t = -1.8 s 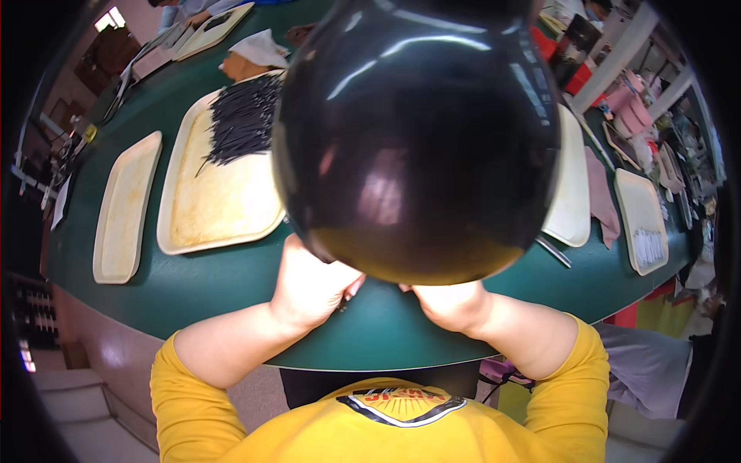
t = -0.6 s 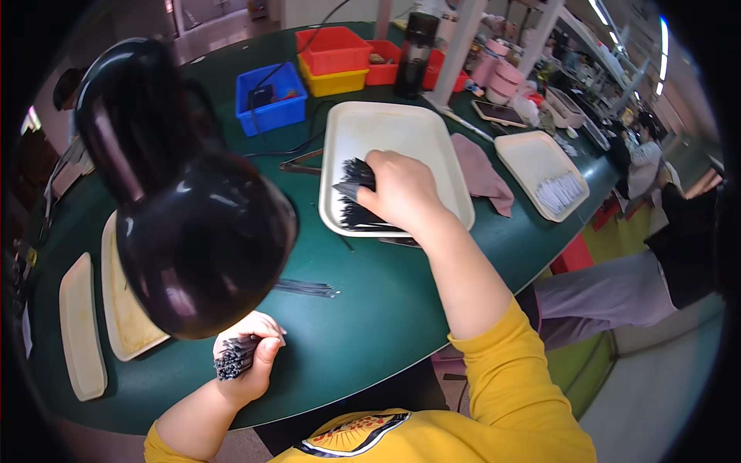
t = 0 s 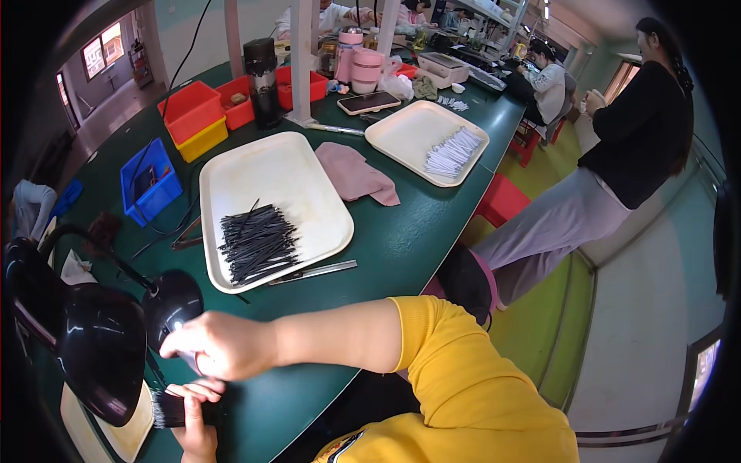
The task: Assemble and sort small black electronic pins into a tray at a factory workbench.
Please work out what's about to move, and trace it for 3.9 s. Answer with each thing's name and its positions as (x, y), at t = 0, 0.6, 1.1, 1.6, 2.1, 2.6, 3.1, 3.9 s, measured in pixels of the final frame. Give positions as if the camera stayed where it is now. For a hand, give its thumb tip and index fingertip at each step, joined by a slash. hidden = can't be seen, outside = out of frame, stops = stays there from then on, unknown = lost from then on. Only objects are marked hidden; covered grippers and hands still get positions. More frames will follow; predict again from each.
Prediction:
large bundle of black pins: (174, 410) (223, 434) (226, 431) (221, 436) (223, 437) (222, 439) (213, 424) (219, 411)
left hand: (193, 396)/(201, 398) (220, 397)/(221, 394) (220, 405)/(221, 394) (220, 406)/(220, 396) (225, 411)/(225, 403) (225, 411)/(226, 405) (223, 406)/(228, 402) (248, 426)/(246, 424)
right hand: (193, 358)/(169, 352) (204, 361)/(196, 362) (220, 364)/(198, 368) (221, 381)/(198, 366) (219, 370)/(190, 351) (219, 389)/(199, 375) (218, 377)/(192, 363) (192, 279)/(172, 266)

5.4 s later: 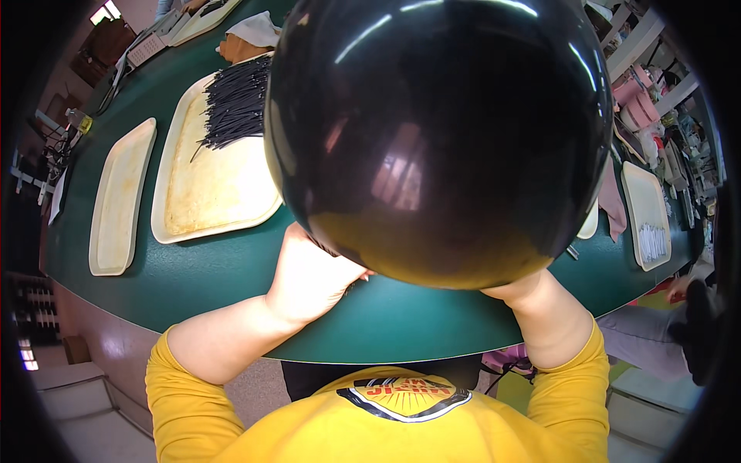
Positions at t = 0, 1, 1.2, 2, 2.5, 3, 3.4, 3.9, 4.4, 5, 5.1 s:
large bundle of black pins: (324, 248) (317, 243) (348, 290) (357, 293) (362, 298) (362, 302) (363, 302) (367, 290) (358, 298) stops
left hand: (374, 258)/(375, 245) (370, 261)/(370, 244) (374, 258)/(377, 248) (396, 272)/(404, 262) (385, 266)/(399, 254) (396, 272)/(405, 267) (394, 274)/(404, 268) (413, 278)/(422, 283) (388, 261)/(395, 252) (387, 263)/(398, 247) (385, 265)/(400, 248)
right hand: (453, 233)/(443, 219) (450, 228)/(450, 226) (445, 213)/(441, 196) (429, 256)/(412, 231) (460, 230)/(443, 229) (428, 252)/(412, 237) (446, 248)/(435, 256) (423, 243)/(409, 235) (441, 234)/(440, 236) (457, 233)/(440, 222) (449, 249)/(425, 238)

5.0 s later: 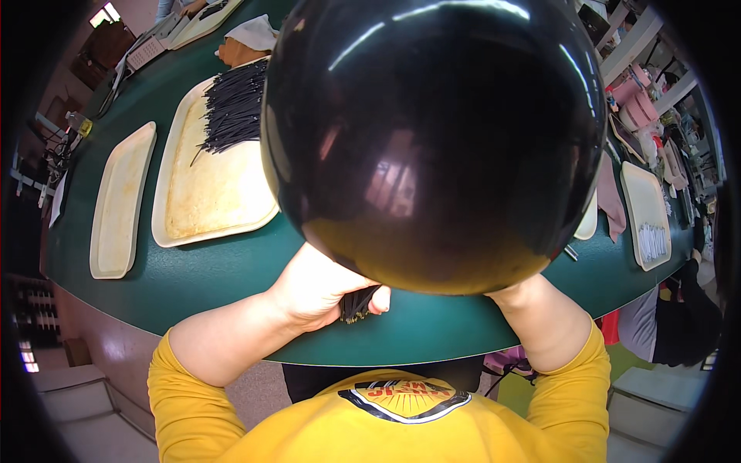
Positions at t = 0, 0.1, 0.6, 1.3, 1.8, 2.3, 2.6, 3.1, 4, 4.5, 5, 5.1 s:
large bundle of black pins: (355, 302) (354, 303) (332, 261) (329, 251) (321, 248) (319, 251) (349, 289) (349, 277) (359, 314) (348, 308) stops
small bunch of black pins: hidden hidden (417, 213) (415, 226) (416, 206) (422, 191) hidden hidden hidden hidden hidden hidden
left hand: (382, 267)/(393, 251) (379, 270)/(395, 252) (359, 265)/(354, 260) (331, 249)/(347, 245) (349, 247)/(340, 236) (339, 240)/(335, 233) (364, 259)/(373, 257) (384, 272)/(399, 269) (392, 279)/(399, 278) (380, 263)/(392, 248) (377, 281)/(397, 262) (379, 279)/(397, 265)
right hand: (452, 236)/(434, 226) (444, 253)/(419, 243) (384, 241)/(380, 223) (374, 261)/(373, 243) (399, 212)/(377, 205) (406, 196)/(384, 181) (425, 222)/(404, 203) (434, 243)/(426, 197) (411, 265)/(397, 230) (417, 249)/(429, 175) (432, 264)/(411, 174) (441, 249)/(426, 152)

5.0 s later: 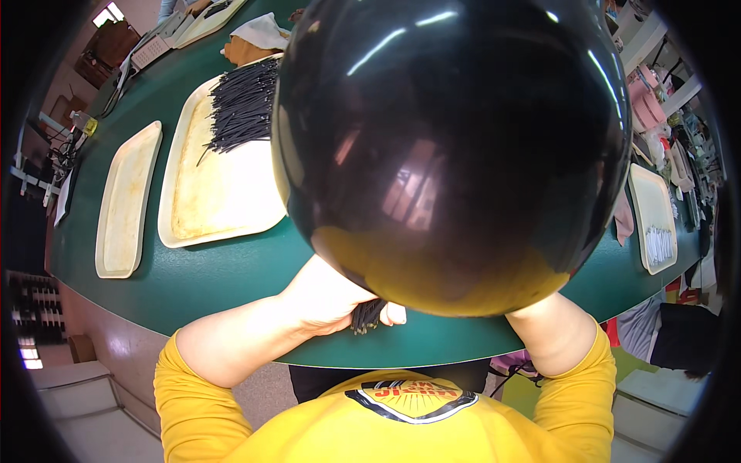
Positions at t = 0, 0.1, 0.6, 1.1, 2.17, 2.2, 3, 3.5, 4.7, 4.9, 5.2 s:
large bundle of black pins: (367, 313) (367, 309) (366, 308) (368, 310) (363, 308) (363, 307) (373, 302) (393, 297) (387, 272) (390, 276) (395, 273)
left hand: (393, 282)/(412, 263) (395, 280)/(412, 266) (393, 280)/(409, 277) (402, 275)/(425, 266) (388, 277)/(404, 270) (389, 277)/(405, 271) (405, 266)/(413, 262) (421, 260)/(433, 256) (420, 247)/(427, 249) (422, 245)/(430, 245) (429, 244)/(438, 245)
right hand: (448, 266)/(427, 175) (457, 251)/(442, 154) (443, 247)/(444, 151) (426, 253)/(417, 191) (426, 230)/(439, 149) (427, 227)/(445, 147) (453, 241)/(455, 151) (455, 259)/(440, 211) (475, 225)/(465, 200) (471, 226)/(459, 204) (479, 224)/(469, 203)

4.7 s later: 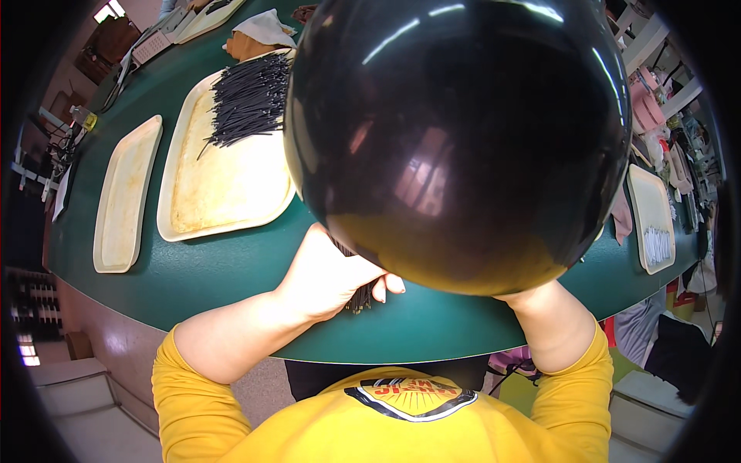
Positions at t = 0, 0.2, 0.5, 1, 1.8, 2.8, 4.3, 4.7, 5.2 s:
large bundle of black pins: (358, 284) (360, 289) (366, 285) (363, 288) (357, 245) (370, 258) (340, 298) (361, 291) (359, 290)
left hand: (393, 258)/(401, 260) (394, 257)/(404, 256) (402, 256)/(412, 256) (400, 259)/(409, 263) (402, 247)/(412, 248) (420, 258)/(422, 261) (402, 292)/(397, 288) (395, 265)/(400, 269) (405, 275)/(412, 279)
right hand: (450, 237)/(438, 211) (447, 237)/(433, 214) (454, 236)/(442, 214) (449, 237)/(439, 213) (459, 226)/(447, 215) (465, 221)/(451, 180) (439, 217)/(428, 192) (435, 236)/(424, 203) (428, 253)/(421, 211)

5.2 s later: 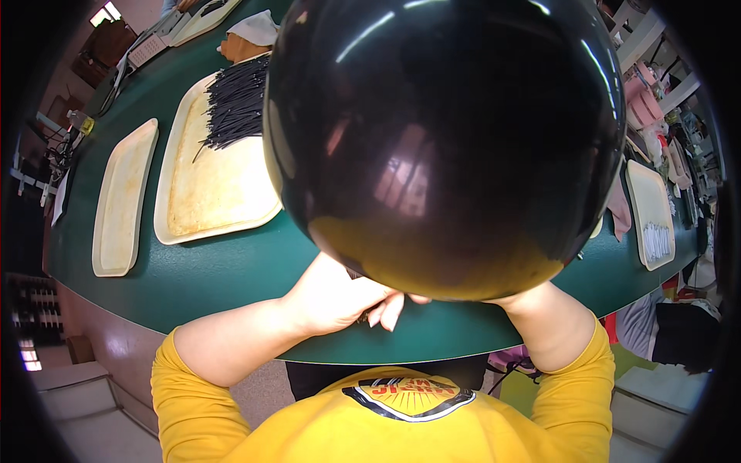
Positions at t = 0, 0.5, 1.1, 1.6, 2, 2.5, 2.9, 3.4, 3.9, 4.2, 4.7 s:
large bundle of black pins: (359, 289) (357, 303) (359, 282) (360, 289) (369, 301) (347, 291) (324, 278) (315, 329) (338, 314) (325, 314) (293, 306)
left hand: (404, 275)/(410, 279) (399, 262)/(406, 248) (403, 261)/(409, 256) (402, 260)/(409, 260) (411, 267)/(420, 267) (384, 258)/(395, 263) (372, 281)/(378, 279) (339, 299)/(359, 292) (374, 293)/(382, 289) (355, 290)/(368, 288) (342, 308)/(360, 311)
right hand: (426, 254)/(419, 213) (449, 230)/(446, 206) (469, 223)/(465, 213) (472, 203)/(462, 207) (445, 265)/(426, 202) (460, 221)/(445, 197) (425, 245)/(416, 250) (381, 270)/(367, 254) (441, 215)/(429, 223) (398, 254)/(384, 242) (382, 272)/(358, 246)

